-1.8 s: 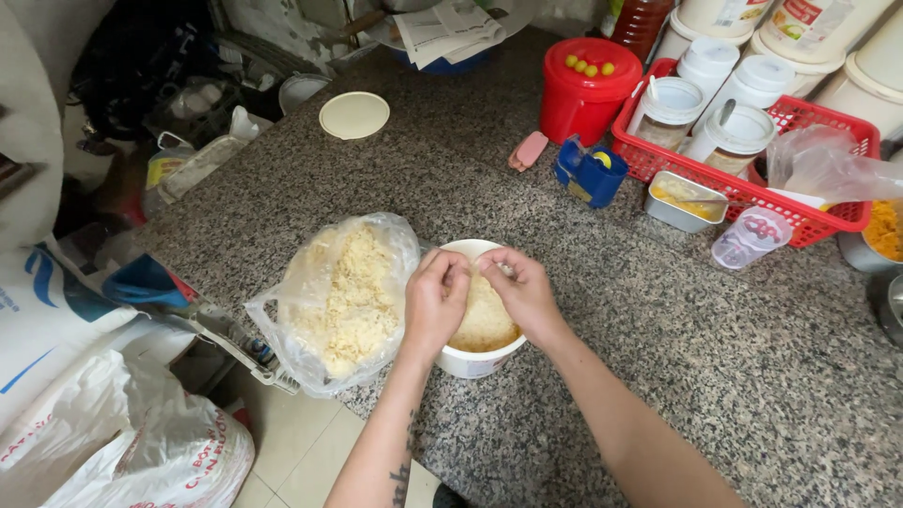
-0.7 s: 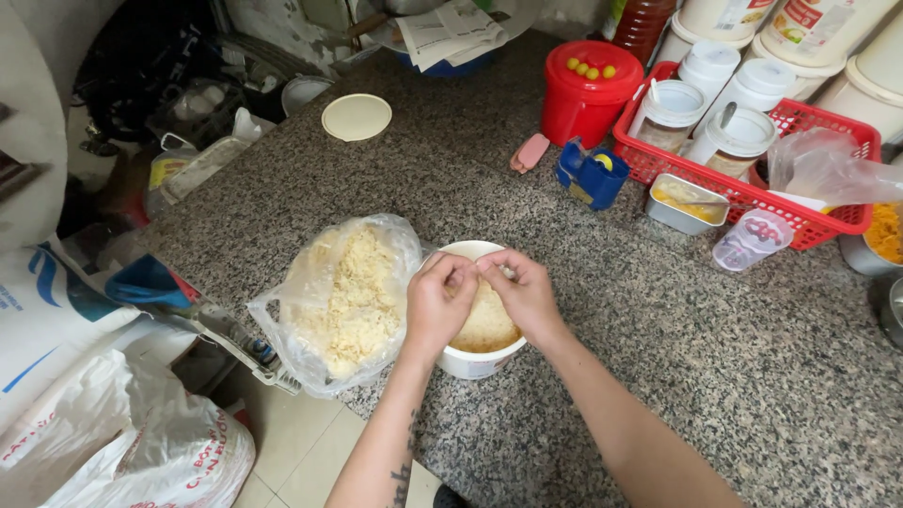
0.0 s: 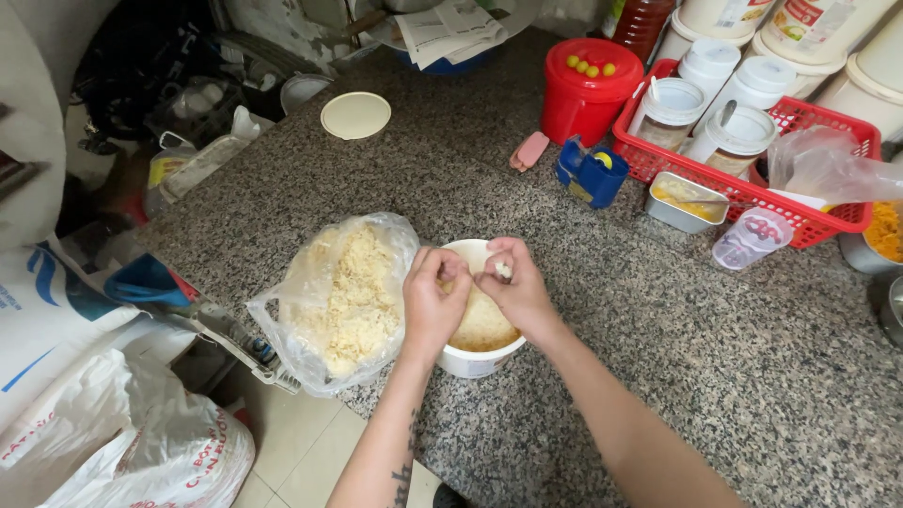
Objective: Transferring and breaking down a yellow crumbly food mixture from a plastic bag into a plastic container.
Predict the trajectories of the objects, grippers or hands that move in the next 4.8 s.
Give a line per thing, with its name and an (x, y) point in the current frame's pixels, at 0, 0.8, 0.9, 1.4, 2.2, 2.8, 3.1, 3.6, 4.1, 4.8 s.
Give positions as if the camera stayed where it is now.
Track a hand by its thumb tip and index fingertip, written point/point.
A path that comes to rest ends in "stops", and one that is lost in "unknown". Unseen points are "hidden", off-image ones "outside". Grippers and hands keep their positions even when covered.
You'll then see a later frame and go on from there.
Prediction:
pale yellow food clump: (501, 270) (478, 274) (487, 275) (475, 271) (476, 268) (475, 267) (475, 268) (507, 267) (476, 270) (493, 269)
right hand: (478, 279)/(489, 245) (492, 271)/(486, 245) (498, 269)/(491, 245) (483, 265)/(477, 263) (482, 269)/(476, 266) (482, 265)/(476, 263) (486, 266)/(477, 267) (491, 263)/(486, 260) (483, 266)/(477, 266) (494, 277)/(489, 240)

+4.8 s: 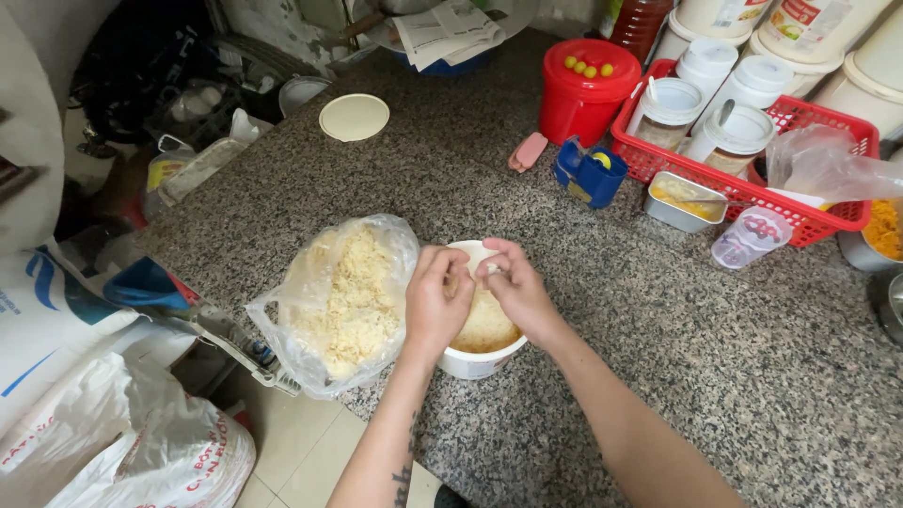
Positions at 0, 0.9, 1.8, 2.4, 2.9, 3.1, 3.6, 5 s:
left hand: (468, 273)/(467, 264) (453, 261)/(458, 261) (477, 273)/(476, 273) (475, 274)/(472, 276) (474, 277)/(472, 280) (456, 269)/(459, 273) (475, 276)/(473, 278) (473, 276)/(474, 280)
right hand: (492, 277)/(487, 240) (489, 260)/(482, 259) (487, 264)/(478, 270) (481, 266)/(475, 272) (480, 271)/(476, 271) (495, 264)/(487, 265) (489, 262)/(482, 268) (478, 273)/(475, 272)

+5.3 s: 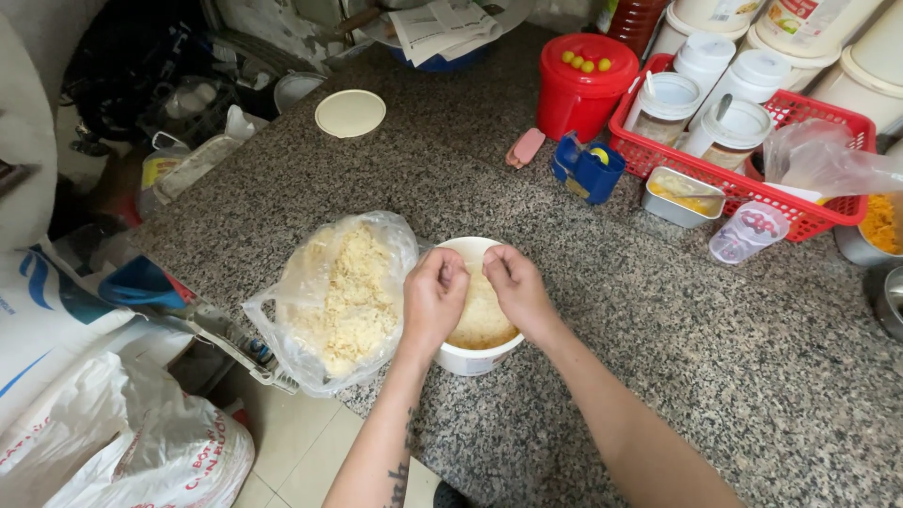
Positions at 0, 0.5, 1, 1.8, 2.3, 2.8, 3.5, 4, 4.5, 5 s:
pale yellow food clump: (483, 265) (500, 269) (481, 271) (477, 268) (472, 266) (472, 264) (475, 266) (489, 266) (478, 269) (472, 265)
right hand: (492, 258)/(482, 267) (489, 274)/(490, 247) (487, 269)/(491, 230) (491, 272)/(485, 238) (478, 267)/(470, 273) (478, 266)/(473, 268) (481, 264)/(477, 267) (501, 252)/(492, 257) (487, 265)/(480, 269) (484, 259)/(470, 271)

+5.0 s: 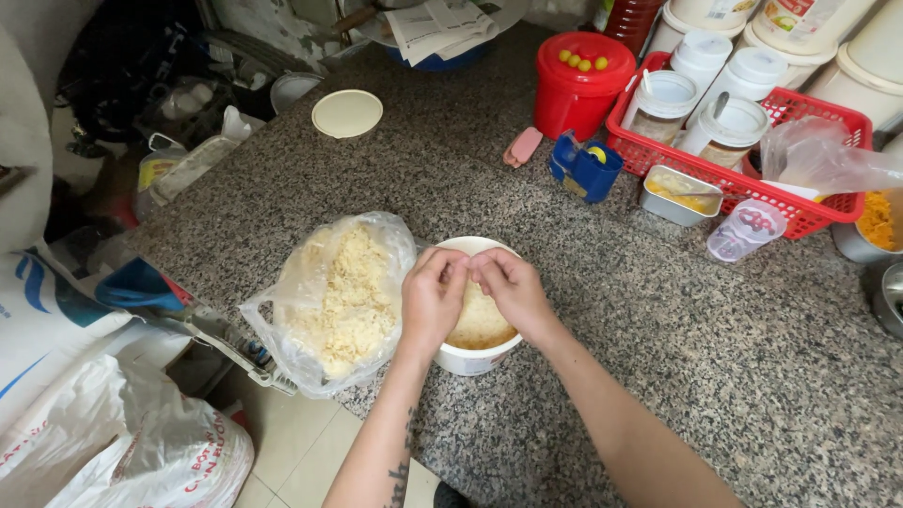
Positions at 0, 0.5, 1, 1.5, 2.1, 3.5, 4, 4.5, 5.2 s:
right hand: (482, 258)/(468, 270) (497, 256)/(489, 232) (482, 265)/(482, 245) (476, 265)/(473, 260) (482, 262)/(476, 261) (476, 262)/(471, 265) (475, 266)/(465, 266) (481, 269)/(478, 240) (479, 266)/(485, 243)

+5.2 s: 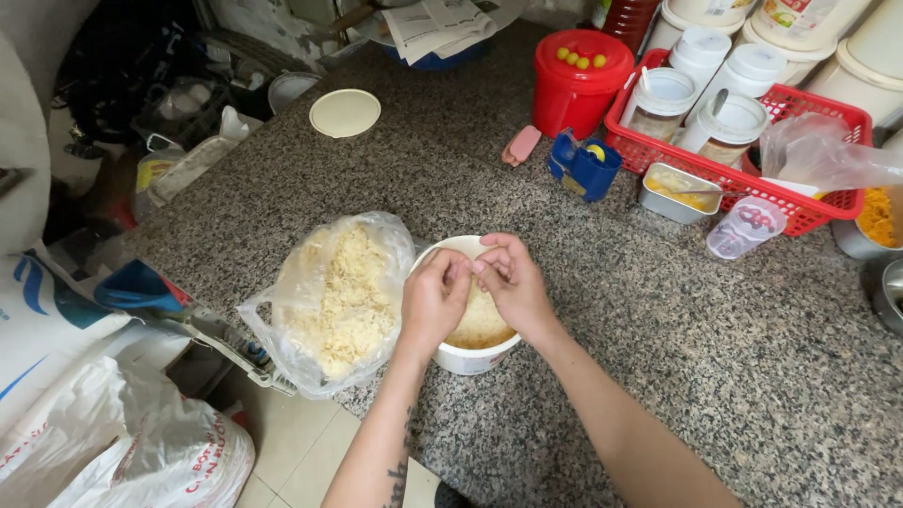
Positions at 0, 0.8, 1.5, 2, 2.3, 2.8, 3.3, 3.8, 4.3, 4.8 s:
right hand: (478, 264)/(484, 240) (483, 264)/(488, 243) (485, 265)/(489, 241) (481, 263)/(486, 242) (478, 263)/(471, 263) (476, 269)/(472, 265) (475, 275)/(469, 272) (485, 272)/(481, 269) (482, 268)/(479, 265) (482, 274)/(478, 273)

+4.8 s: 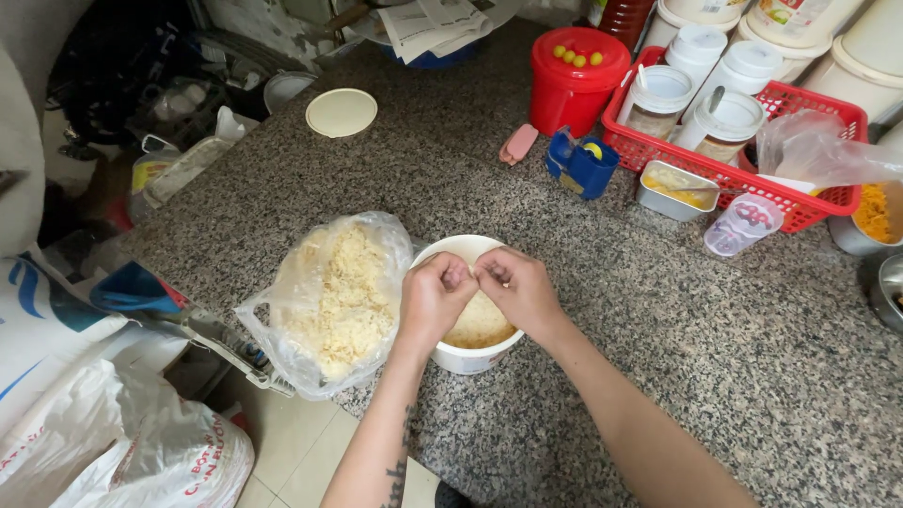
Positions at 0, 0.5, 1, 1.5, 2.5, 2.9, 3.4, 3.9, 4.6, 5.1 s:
pale yellow food clump: (473, 272) (448, 282) (440, 274) (445, 272) hidden hidden hidden hidden hidden hidden
pale yellow food clump: hidden hidden hidden hidden (331, 322) (337, 303) (342, 287) (472, 278) (473, 271) (473, 267)
left hand: (471, 283)/(464, 282) (470, 275)/(471, 265) (458, 267)/(455, 259) (463, 268)/(462, 263) (337, 333)/(337, 320) (328, 303)/(337, 296) (325, 288)/(334, 278) (467, 288)/(484, 266) (458, 268)/(465, 261) (442, 261)/(449, 247)
right hand: (481, 274)/(477, 273) (486, 268)/(482, 267) (489, 268)/(478, 268) (485, 263)/(475, 273) (458, 262)/(451, 247) (459, 262)/(450, 257) (480, 243)/(470, 239) (480, 236)/(462, 259) (467, 252)/(458, 249) (478, 257)/(466, 247)

